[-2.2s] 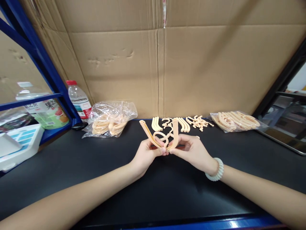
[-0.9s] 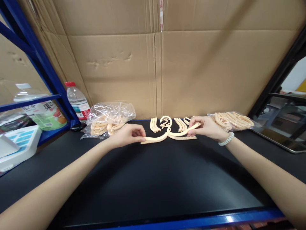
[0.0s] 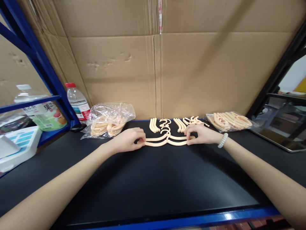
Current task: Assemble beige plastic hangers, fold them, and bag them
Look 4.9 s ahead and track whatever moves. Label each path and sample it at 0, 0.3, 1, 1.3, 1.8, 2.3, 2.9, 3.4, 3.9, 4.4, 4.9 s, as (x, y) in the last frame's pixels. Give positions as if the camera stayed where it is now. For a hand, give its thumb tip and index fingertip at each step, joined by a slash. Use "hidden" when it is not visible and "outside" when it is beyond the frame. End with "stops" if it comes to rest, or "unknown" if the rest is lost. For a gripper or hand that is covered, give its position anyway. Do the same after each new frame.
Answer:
left hand: (144, 143)/(143, 145) (143, 143)/(144, 144) (150, 143)/(154, 142) (150, 143)/(154, 142) (149, 143)/(153, 142) (149, 144)/(153, 142) (149, 144)/(153, 142) (145, 132)/(145, 132) (146, 133)/(147, 132) (146, 131)/(151, 127) (145, 131)/(151, 129)
right hand: (186, 144)/(189, 142) (186, 142)/(190, 141) (184, 142)/(184, 141) (184, 142)/(184, 140) (184, 142)/(184, 140) (184, 142)/(184, 140) (184, 142)/(184, 140) (189, 131)/(186, 132) (187, 130)/(185, 132) (172, 121)/(169, 123) (165, 123)/(166, 122)

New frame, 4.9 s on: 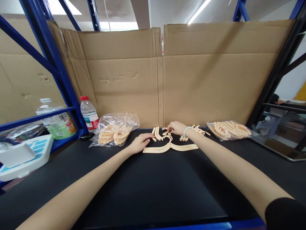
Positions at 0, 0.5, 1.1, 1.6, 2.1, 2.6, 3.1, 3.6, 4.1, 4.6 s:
beige hanger arm: (153, 134) (151, 135) (147, 132) (158, 138) (159, 144) (155, 147) (155, 148) (157, 149) (157, 148) (156, 146)
beige hanger hook: (166, 128) (166, 129) (180, 124) (176, 132) (175, 128) (176, 134) (175, 136) (176, 137) stops
left hand: (149, 140)/(155, 138) (150, 141)/(154, 142) (148, 135)/(150, 135) (163, 146)/(155, 144) (168, 152)/(164, 149) (167, 152)/(161, 152) (167, 152)/(161, 153) (169, 153)/(163, 156) (170, 153)/(164, 154) (169, 153)/(164, 150)
right hand: (168, 132)/(168, 131) (170, 133)/(171, 133) (180, 125)/(177, 127) (176, 139)/(172, 141) (178, 136)/(171, 140) (173, 148)/(172, 146) (172, 148)/(173, 151) (170, 149)/(174, 150) (169, 150)/(173, 150) (168, 151)/(173, 153)

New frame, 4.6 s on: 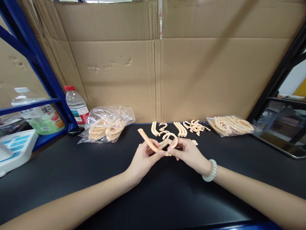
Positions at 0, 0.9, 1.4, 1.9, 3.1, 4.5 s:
beige hanger arm: (151, 145) (147, 144) (145, 144) (146, 144) (147, 146) (143, 137)
beige hanger hook: (175, 139) (168, 135) (166, 134) (161, 135) (165, 148) (167, 128)
beige hanger arm: (178, 128) (179, 127) (178, 124) (173, 131) (174, 141) (182, 137)
left hand: (166, 152)/(160, 148) (167, 151)/(164, 146) (165, 150)/(163, 147) (167, 152)/(162, 148) (167, 158)/(165, 156) (153, 136)/(150, 138)
right hand: (165, 150)/(170, 152) (179, 134)/(177, 136) (183, 125)/(180, 124) (173, 142)/(176, 130) (167, 153)/(165, 150) (174, 143)/(173, 141)

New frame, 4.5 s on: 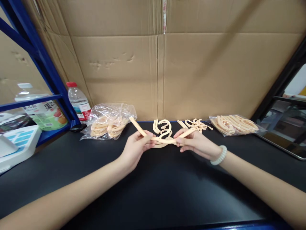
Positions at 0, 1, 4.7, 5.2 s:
beige hanger arm: (145, 134) (158, 149) stops
beige hanger hook: (169, 125) (170, 132) stops
beige hanger arm: (184, 135) (186, 146) (182, 143) (182, 144)
left hand: (154, 133)/(152, 135) (147, 147)/(145, 149) unknown
right hand: (176, 141)/(175, 139) (200, 145)/(202, 142) (178, 146)/(177, 142) (178, 146)/(176, 142)

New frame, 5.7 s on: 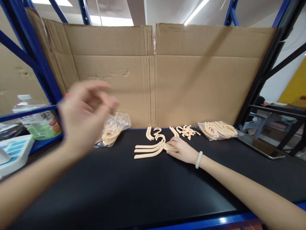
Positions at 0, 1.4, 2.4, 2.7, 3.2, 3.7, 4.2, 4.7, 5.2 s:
beige hanger arm: (147, 134) (147, 134) (147, 134) (147, 134) (147, 134) (145, 131) (149, 142) (145, 145) (143, 147)
beige hanger hook: (158, 129) (158, 129) (158, 129) (158, 129) (158, 129) (163, 120) (166, 143) (169, 133) (171, 134)
right hand: (167, 151)/(166, 148) (172, 140)/(171, 137) (179, 132)/(177, 134) (166, 131)/(162, 131) (156, 132)/(158, 132) (164, 119)/(163, 120) (167, 141)/(166, 141) (164, 148)/(173, 142) (164, 148)/(164, 144)

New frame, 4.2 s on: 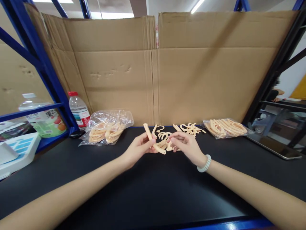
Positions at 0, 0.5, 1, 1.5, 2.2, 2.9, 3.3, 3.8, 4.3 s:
beige hanger arm: (152, 141) (148, 142) (146, 144) (147, 145) (149, 151) (149, 151) (148, 148) (150, 145) (148, 144)
beige hanger hook: (171, 142) (173, 130) (175, 132) (173, 134) (170, 135) (171, 137) (172, 137) (167, 140) (163, 137)
left hand: (157, 140)/(156, 141) (157, 148)/(152, 146) (157, 148)/(152, 148) (157, 149)/(153, 149) (160, 154)/(156, 155) (162, 157)/(157, 159) (162, 155)/(156, 156) (166, 158)/(161, 154) (165, 154)/(161, 154)
right hand: (171, 140)/(170, 140) (169, 147)/(178, 141) (168, 148)/(168, 143) (168, 146)/(167, 149) (166, 148)/(169, 151) (165, 150)/(170, 152) (164, 150)/(169, 153) (162, 153)/(166, 157) (178, 136)/(175, 135)

